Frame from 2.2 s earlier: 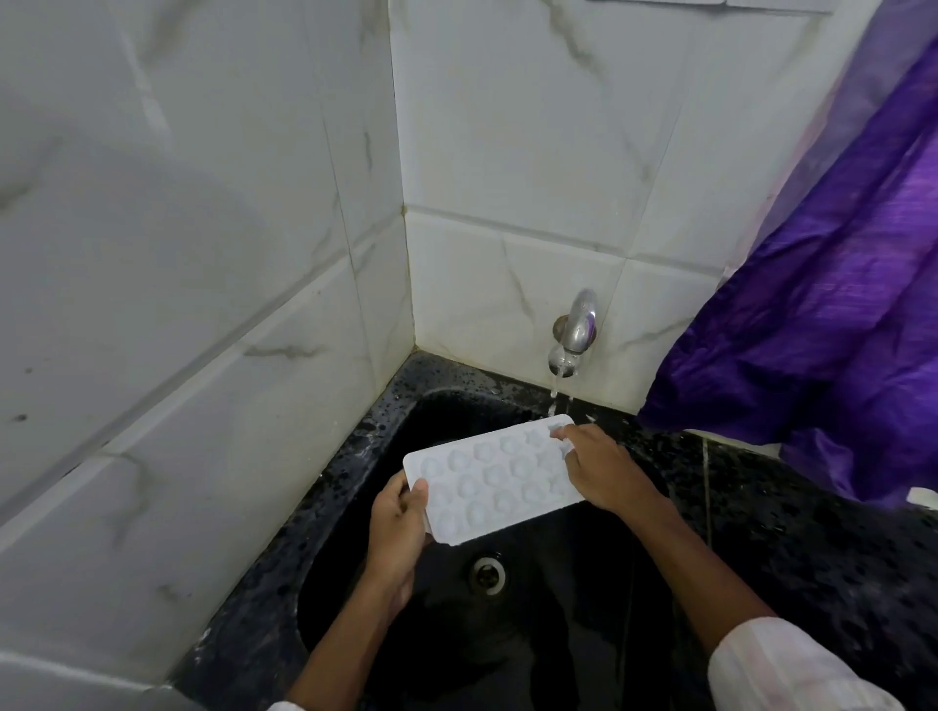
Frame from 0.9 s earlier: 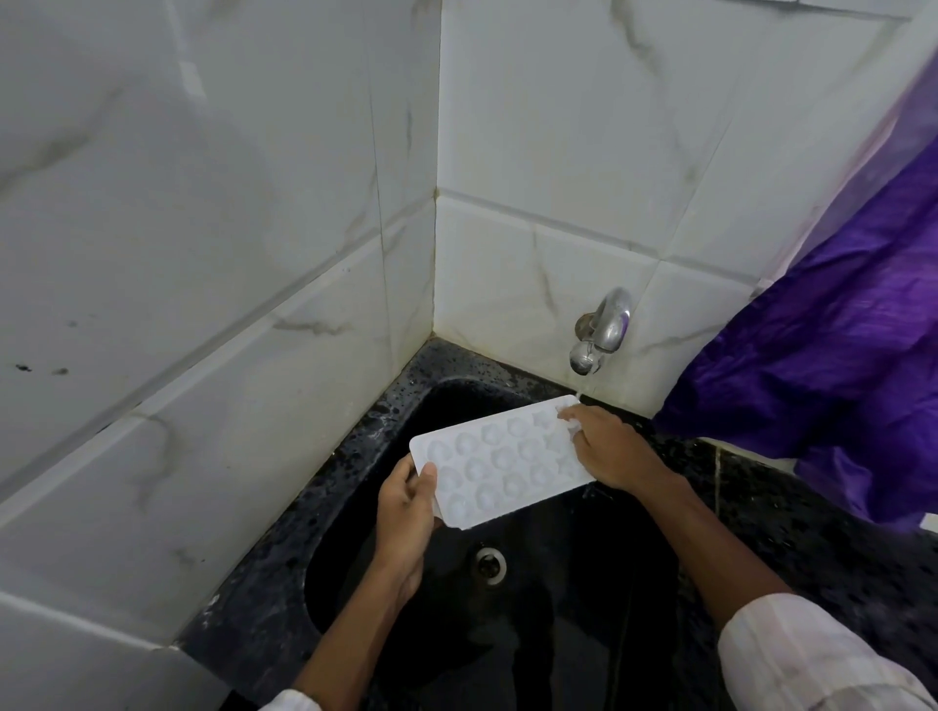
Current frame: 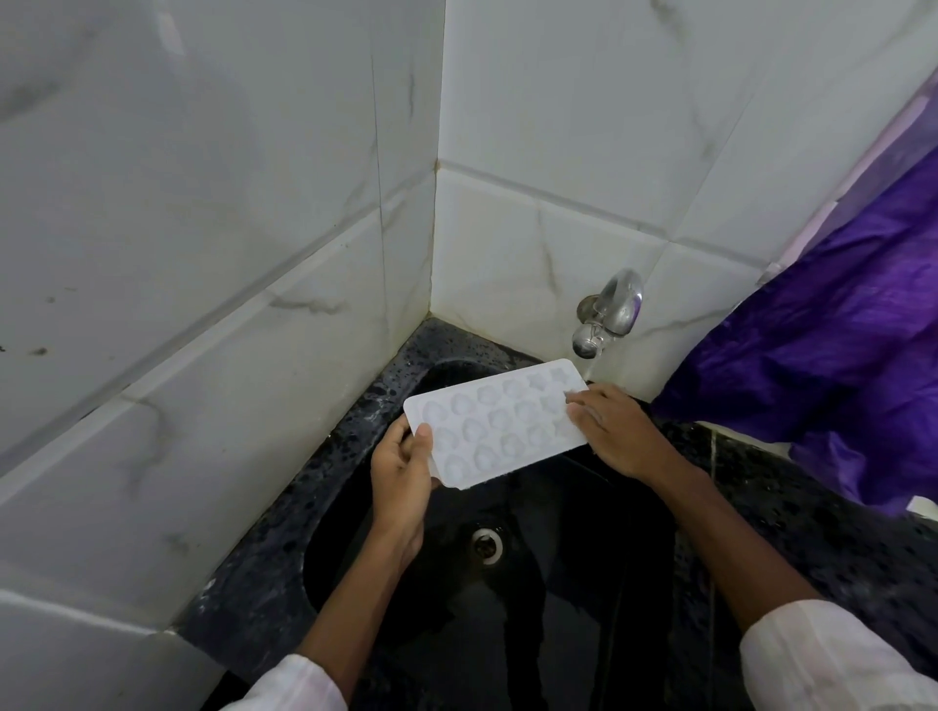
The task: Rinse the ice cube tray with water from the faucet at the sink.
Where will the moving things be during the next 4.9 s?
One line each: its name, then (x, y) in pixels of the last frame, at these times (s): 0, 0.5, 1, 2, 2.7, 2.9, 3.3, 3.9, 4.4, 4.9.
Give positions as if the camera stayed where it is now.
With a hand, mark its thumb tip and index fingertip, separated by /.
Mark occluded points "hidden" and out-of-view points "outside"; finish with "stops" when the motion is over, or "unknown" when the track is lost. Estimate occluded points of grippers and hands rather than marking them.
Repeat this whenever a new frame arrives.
white ice cube tray: (500, 424) (501, 427) (501, 424) (498, 413) (497, 426) (499, 428) (494, 484) (518, 455) (540, 461) (524, 470)
left hand: (425, 428)/(433, 415) (424, 429)/(429, 414) (424, 432)/(432, 418) (422, 423)/(426, 408) (419, 430)/(422, 413) (423, 436)/(427, 418) (409, 472)/(422, 455) (415, 457)/(421, 431) (437, 468)/(447, 438) (439, 448)/(447, 421)
right hand: (575, 405)/(565, 399) (579, 401)/(566, 407) (582, 394)/(563, 399) (594, 388)/(568, 404) (589, 416)/(567, 419) (587, 419)/(573, 419) (577, 481)/(574, 482) (605, 471)/(604, 468) (612, 481)/(607, 476) (609, 466)/(616, 435)

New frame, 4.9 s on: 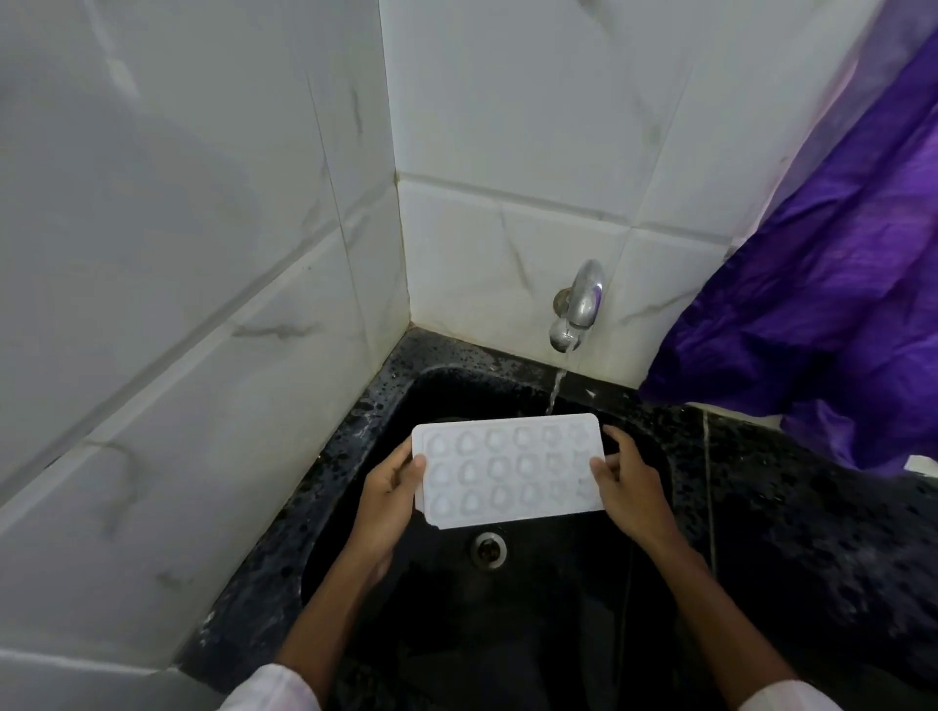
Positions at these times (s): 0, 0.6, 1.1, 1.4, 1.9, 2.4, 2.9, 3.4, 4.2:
white ice cube tray: (510, 471) (516, 435) (512, 430) (512, 431) (512, 426) (508, 408) (511, 403) (507, 406) (504, 406)
left hand: (421, 458)/(428, 430) (433, 419)/(452, 413) (431, 420)/(451, 409) (432, 419)/(450, 405) (431, 420)/(449, 405) (426, 407)/(444, 397) (429, 398)/(447, 387) (423, 398)/(443, 386) (420, 407)/(438, 393)
right hand: (595, 457)/(600, 425) (570, 416)/(550, 403) (563, 408)/(545, 394) (565, 409)/(548, 393) (567, 405)/(547, 388) (581, 389)/(569, 382) (569, 389)/(552, 393) (566, 394)/(549, 398) (578, 383)/(570, 373)

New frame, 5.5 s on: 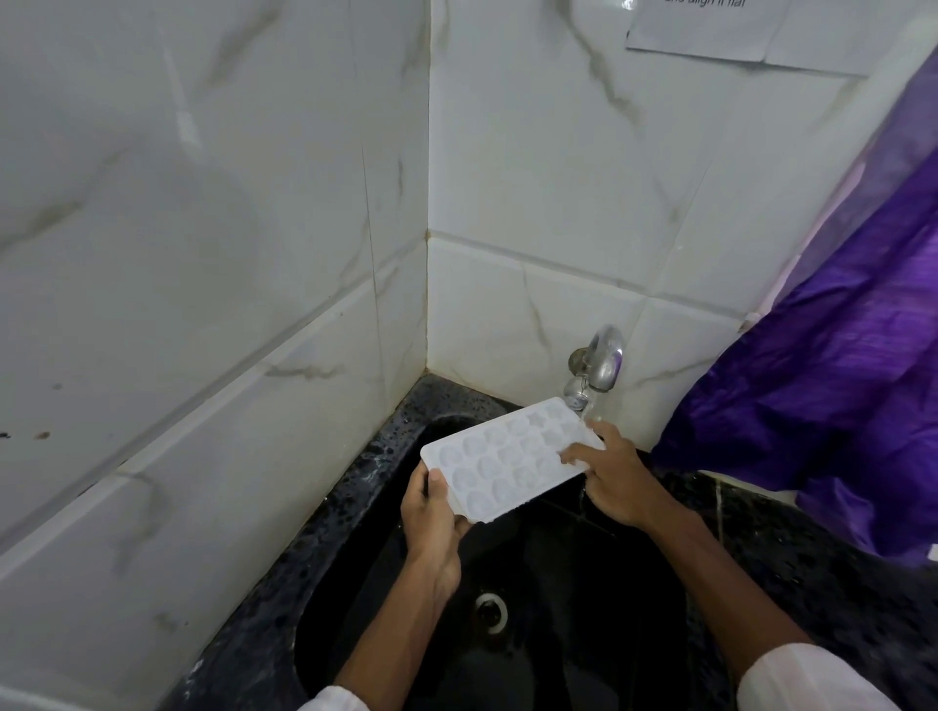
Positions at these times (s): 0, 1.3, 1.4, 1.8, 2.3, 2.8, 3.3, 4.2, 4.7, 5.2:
white ice cube tray: (511, 459) (517, 541) (525, 529) (538, 510) (545, 505) (546, 520) (551, 486) (540, 477) stops
left hand: (436, 469)/(445, 449) (432, 522)/(447, 506) (436, 520)/(448, 498) (442, 497)/(450, 473) (435, 502)/(446, 479) (457, 494)/(464, 473) (470, 469)/(482, 454) (473, 459)/(486, 445) stops
right hand: (596, 477)/(564, 467) (604, 533)/(603, 533) (611, 530)/(613, 529) (621, 527)/(636, 542) (632, 530)/(631, 525) (634, 524)/(631, 514) (615, 480)/(620, 456) (581, 459)/(562, 454) (581, 461)/(564, 454) (581, 454)/(565, 446)

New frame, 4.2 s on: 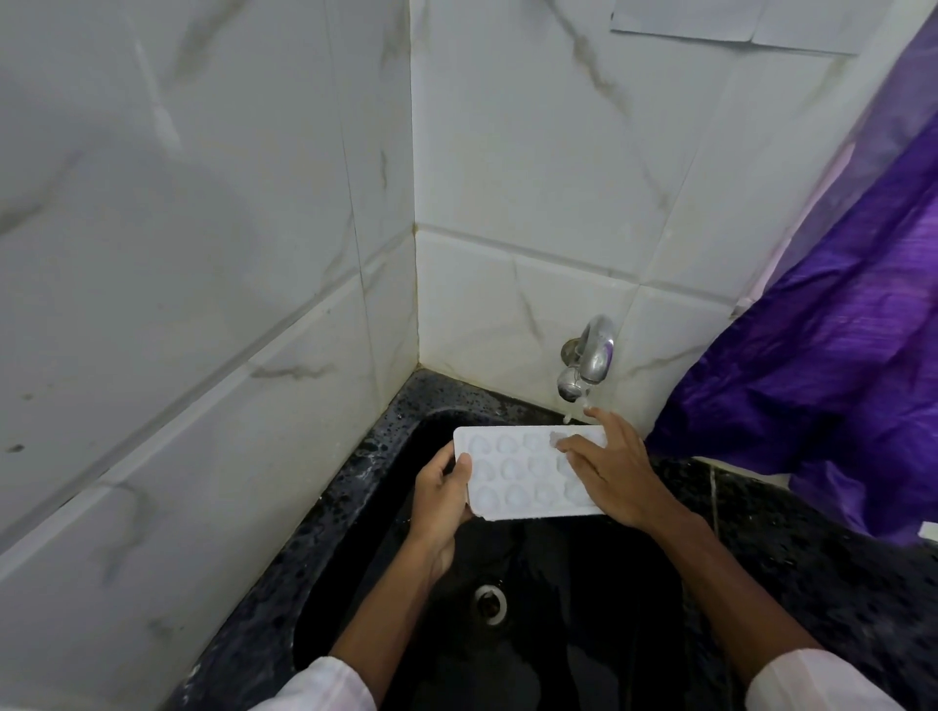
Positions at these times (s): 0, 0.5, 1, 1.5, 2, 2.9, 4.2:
white ice cube tray: (535, 471) (536, 471) (537, 467) (539, 449) (536, 450) (535, 449) (524, 445)
left hand: (466, 455)/(480, 440) (471, 454)/(482, 437) (469, 450)/(478, 435) (468, 436)/(479, 426) (463, 437)/(471, 425) (460, 433)/(467, 422) (449, 438)/(454, 427)
right hand: (576, 451)/(556, 446) (576, 453)/(558, 447) (576, 447)/(559, 438) (585, 446)/(568, 445) (571, 446)/(555, 447) (575, 445)/(557, 445) (563, 467)/(546, 457)

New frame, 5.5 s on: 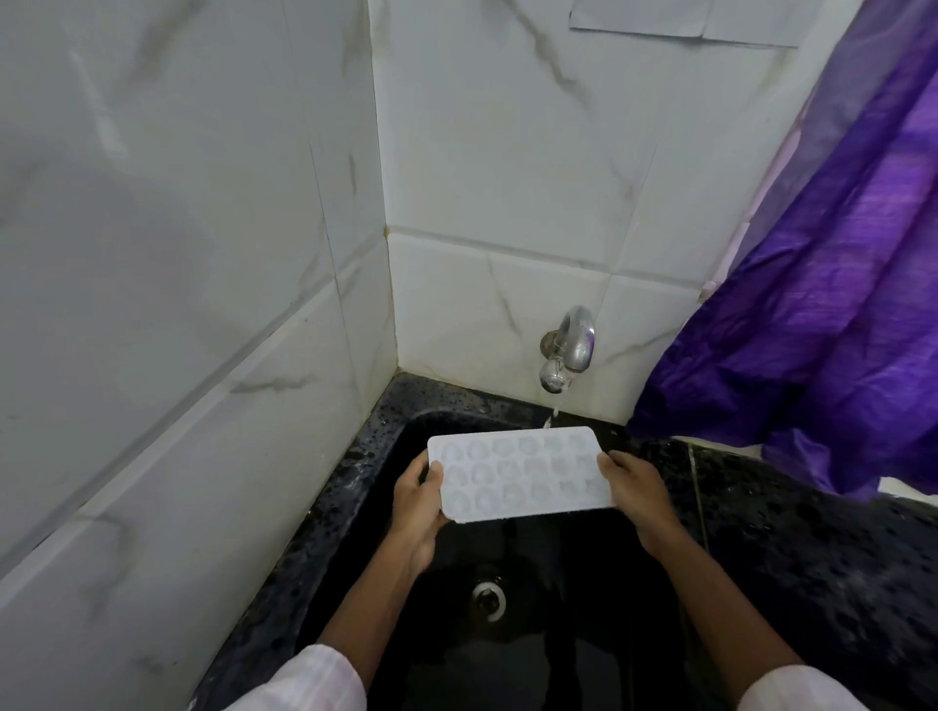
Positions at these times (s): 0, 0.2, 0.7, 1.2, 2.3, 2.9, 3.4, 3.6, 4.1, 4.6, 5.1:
white ice cube tray: (522, 474) (527, 492) (525, 498) (533, 477) (509, 527) (524, 520) (530, 458) (559, 438) (574, 484) (553, 477) (545, 499)
left hand: (438, 460)/(448, 447) (442, 471)/(452, 456) (435, 485)/(438, 472) (431, 472)/(435, 459) (425, 512)/(429, 512) (433, 503)/(440, 498) (445, 443)/(451, 443) (466, 428)/(471, 422) (476, 462)/(482, 454) (455, 465)/(462, 449) (441, 487)/(447, 471)
right hand: (602, 456)/(605, 456) (603, 485)/(597, 485) (606, 521)/(615, 526) (616, 501)/(623, 506) (562, 371)/(561, 391) (558, 368)/(548, 370) (608, 471)/(597, 468) (643, 464)/(635, 455) (659, 521)/(663, 509) (635, 510)/(635, 498) (632, 531)/(631, 516)

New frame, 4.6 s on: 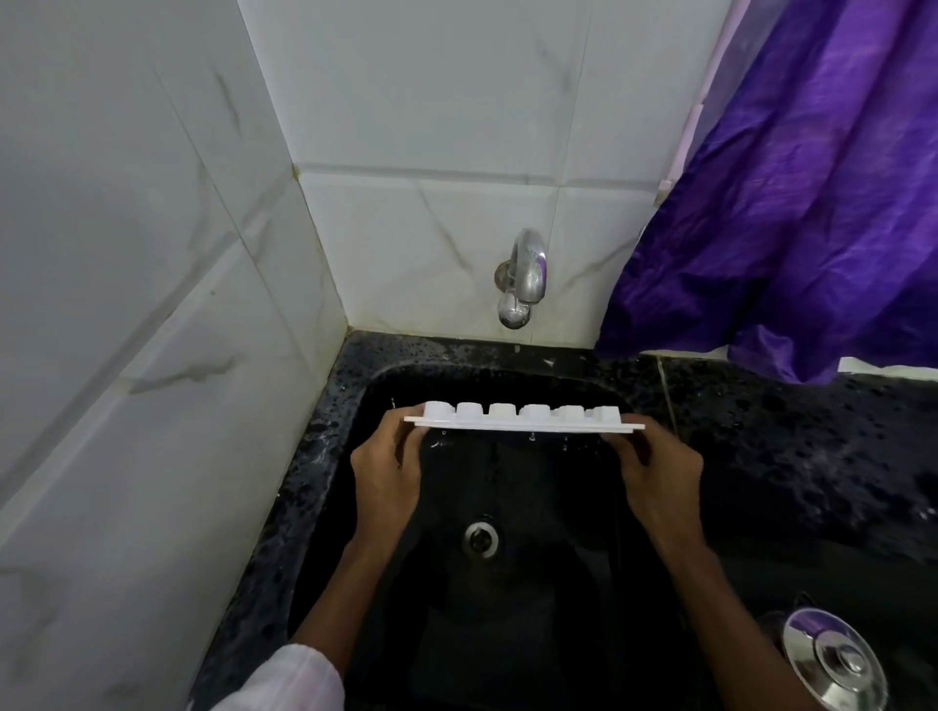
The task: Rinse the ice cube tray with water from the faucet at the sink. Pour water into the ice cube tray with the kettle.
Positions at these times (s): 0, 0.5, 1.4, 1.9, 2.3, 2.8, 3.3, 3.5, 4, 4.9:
white ice cube tray: (523, 418) (518, 441) (632, 469) (806, 517) (807, 542) (797, 544) stops
small steel kettle: (828, 663) (828, 663) (828, 663) (828, 663) (828, 663) (828, 663) (827, 664) (829, 666) (869, 687) (909, 646)
left hand: (418, 423)/(423, 406) (407, 450)/(410, 431) (526, 466)/(518, 437) (703, 502)/(710, 466) (710, 531)/(708, 498) (706, 553)/(702, 530) (759, 645)/(771, 611) (764, 651)/(780, 618) (839, 709)/(809, 671) (695, 553)/(684, 534)
right hand: (610, 435)/(608, 423) (608, 457)/(606, 443) (750, 478)/(755, 467) (936, 544)/(926, 538) (930, 564)/(920, 560) outside outside outside outside outside

